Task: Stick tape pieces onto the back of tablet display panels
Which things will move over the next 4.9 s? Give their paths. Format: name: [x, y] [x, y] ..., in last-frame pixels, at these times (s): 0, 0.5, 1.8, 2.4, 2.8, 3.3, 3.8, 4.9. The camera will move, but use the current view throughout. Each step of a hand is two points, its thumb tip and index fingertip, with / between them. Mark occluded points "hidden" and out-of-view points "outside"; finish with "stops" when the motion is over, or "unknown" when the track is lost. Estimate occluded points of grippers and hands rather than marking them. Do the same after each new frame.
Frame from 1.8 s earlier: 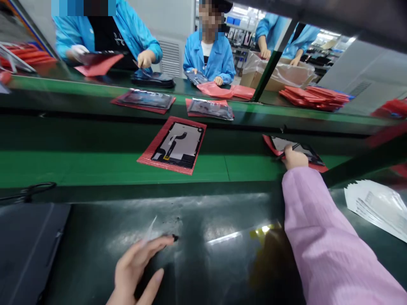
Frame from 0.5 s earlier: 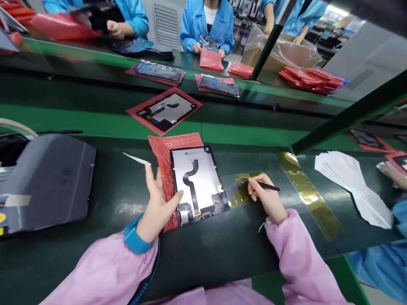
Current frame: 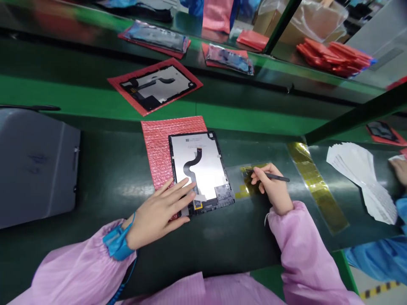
black tweezers: [270, 176] [242, 205] [230, 212] [233, 194] [234, 174] [205, 168] [203, 165] [237, 177]
tablet display panel: [200, 172] [200, 169] [200, 169] [200, 169] [200, 169] [200, 169] [200, 169] [197, 179]
red bubble wrap bag: [173, 159] [174, 155] [174, 155] [174, 155] [174, 155] [174, 155] [174, 155] [167, 166]
white tape strip: [189, 184] [195, 190] [197, 169] [212, 190] [208, 180] [186, 187] [185, 184] hidden
yellow tape piece: hidden [207, 201] [199, 206] stops
left hand: [188, 215]/[197, 193] [181, 214]/[197, 198] [180, 214]/[196, 197] [184, 220]/[202, 199] [194, 214]/[203, 204] [193, 208]/[198, 198] [193, 208]/[198, 200] [175, 194]/[174, 169]
right hand: [254, 167]/[259, 175] [223, 198]/[232, 206] [210, 208]/[220, 213] [213, 203]/[223, 195] [202, 180]/[227, 171] [183, 180]/[204, 169] [179, 176]/[202, 165] [224, 173]/[240, 171]

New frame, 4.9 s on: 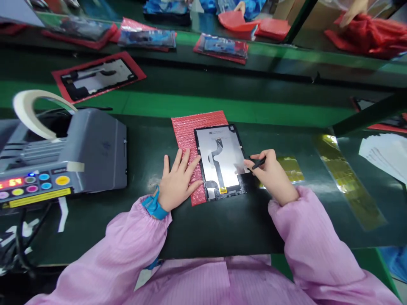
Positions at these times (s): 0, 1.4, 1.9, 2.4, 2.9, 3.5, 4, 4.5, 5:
black tweezers: [258, 164] [304, 179] [307, 179] [286, 190] [293, 191] [289, 193] [297, 198] [303, 199] [284, 193]
tablet display panel: [223, 162] [208, 72] stops
red bubble wrap bag: [197, 151] [183, 62] stops
white tape strip: [63, 213] [63, 213] [63, 213] [63, 213] [63, 213] [63, 213] [58, 223] [132, 194] [132, 212]
left hand: [200, 179]/[198, 157] [205, 185]/[215, 172] [203, 176]/[210, 159] [214, 192]/[224, 178] [215, 193]/[224, 178] [212, 193]/[221, 179] [33, 254]/[119, 225] [146, 221]/[159, 211] [127, 234]/[140, 223]
right hand: [245, 160]/[261, 158] [301, 167]/[287, 162] [299, 170]/[291, 169] [272, 181]/[274, 187] [280, 181]/[280, 191] [275, 184]/[275, 191] [284, 195]/[286, 198] [294, 188]/[283, 183] [271, 193]/[272, 183]

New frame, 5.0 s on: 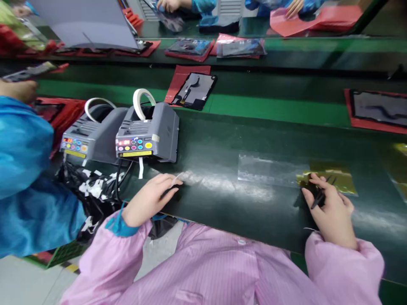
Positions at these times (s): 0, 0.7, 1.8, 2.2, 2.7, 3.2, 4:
black tweezers: [321, 194] [321, 196] [330, 149] [332, 105] [273, 111] [340, 183] [272, 186]
tablet display panel: [380, 108] [380, 108] [380, 108] [340, 94] [267, 109] [246, 152] [242, 152]
red bubble wrap bag: [375, 113] [375, 113] [375, 113] [343, 94] [280, 114] [248, 166] [239, 161]
white tape strip: [177, 178] [179, 194] [226, 143] [220, 132] [228, 121] [207, 117] [217, 187]
yellow tape piece: hidden hidden hidden hidden hidden [290, 165] [240, 178]
left hand: [176, 189]/[183, 186] [168, 202]/[181, 195] [238, 164]/[243, 148] [230, 144]/[233, 134] [252, 106]/[242, 107] [234, 136]/[216, 110] [226, 189]/[234, 169]
right hand: [305, 191]/[308, 183] [306, 191]/[309, 184] [320, 143]/[318, 142] [331, 113]/[324, 110] [267, 110]/[269, 108] [329, 168]/[310, 172] [258, 179]/[265, 189]

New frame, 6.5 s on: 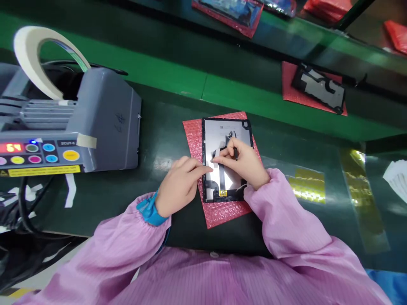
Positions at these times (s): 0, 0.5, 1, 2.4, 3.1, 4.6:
black tweezers: [235, 150] [241, 127] hidden [321, 192] [323, 197] [254, 217]
tablet display panel: [228, 160] [228, 160] [210, 110] [75, 24] stops
red bubble wrap bag: [221, 170] [221, 170] [215, 123] [94, 31] stops
tablet display panel: [319, 87] [319, 87] [308, 76] [242, 169] [239, 169] [226, 167]
red bubble wrap bag: [312, 90] [312, 90] [295, 76] [244, 191] [240, 188] [227, 184]
white tape strip: [215, 165] [235, 52] stops
yellow tape piece: hidden hidden hidden [293, 180] [291, 184] [221, 202]
left hand: [195, 175]/[215, 173] [202, 178]/[218, 172] [217, 146]/[224, 127] [217, 174]/[187, 136] [216, 203]/[227, 185] [209, 207]/[219, 193]
right hand: [211, 158]/[232, 156] [217, 136]/[233, 134] [309, 101]/[304, 98] [325, 187]/[312, 186] [313, 185]/[313, 191] [236, 208]/[243, 215]

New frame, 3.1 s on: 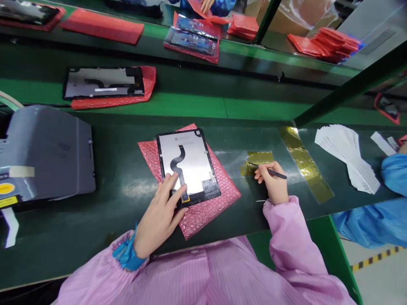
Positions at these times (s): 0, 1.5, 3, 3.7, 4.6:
black tweezers: [268, 171] [213, 205] [193, 207] [188, 166] [258, 160]
tablet display panel: [188, 167] [184, 169] [184, 169] [184, 169] [153, 97]
red bubble wrap bag: [191, 182] [186, 183] [186, 183] [186, 183] [162, 103]
white tape strip: [10, 227] [10, 227] [140, 237] [157, 178] [69, 100]
yellow tape piece: [245, 169] [186, 202] [184, 204] [184, 204] hidden
left hand: [183, 204]/[187, 185] [176, 210]/[182, 194] [178, 239]/[185, 221] [170, 194]/[176, 183] [176, 126]/[170, 107]
right hand: [258, 164]/[263, 169] [197, 201]/[206, 206] [168, 233]/[183, 222] [168, 173]/[186, 171] [247, 160]/[251, 155]

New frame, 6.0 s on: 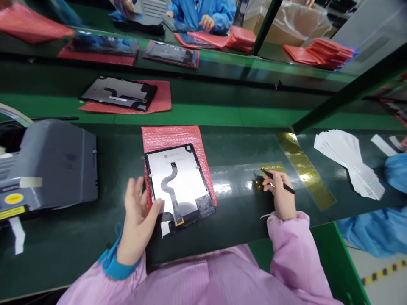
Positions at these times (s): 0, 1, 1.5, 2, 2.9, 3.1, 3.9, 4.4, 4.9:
black tweezers: [279, 181] [254, 201] [211, 227] [210, 229] [219, 229] [217, 229] [180, 187] [181, 187] hidden
white tape strip: [18, 235] [18, 235] [18, 235] [18, 235] [18, 235] [23, 236] [164, 200] [166, 198] [172, 193]
yellow tape piece: hidden [226, 193] [179, 225] [178, 225] stops
left hand: [159, 198]/[135, 174] [178, 234]/[177, 207] [176, 238]/[182, 217] [176, 238]/[180, 214] [90, 268]/[129, 221] outside/[54, 249] [162, 229]/[175, 216] [164, 215]/[170, 203] [182, 255]/[186, 216]
right hand: [273, 172]/[269, 174] [240, 190]/[246, 198] [192, 222]/[199, 229] [190, 222]/[198, 230] [200, 219]/[208, 223] [199, 222]/[203, 221] [155, 196]/[176, 188] [161, 192]/[177, 188] [194, 160]/[206, 156]

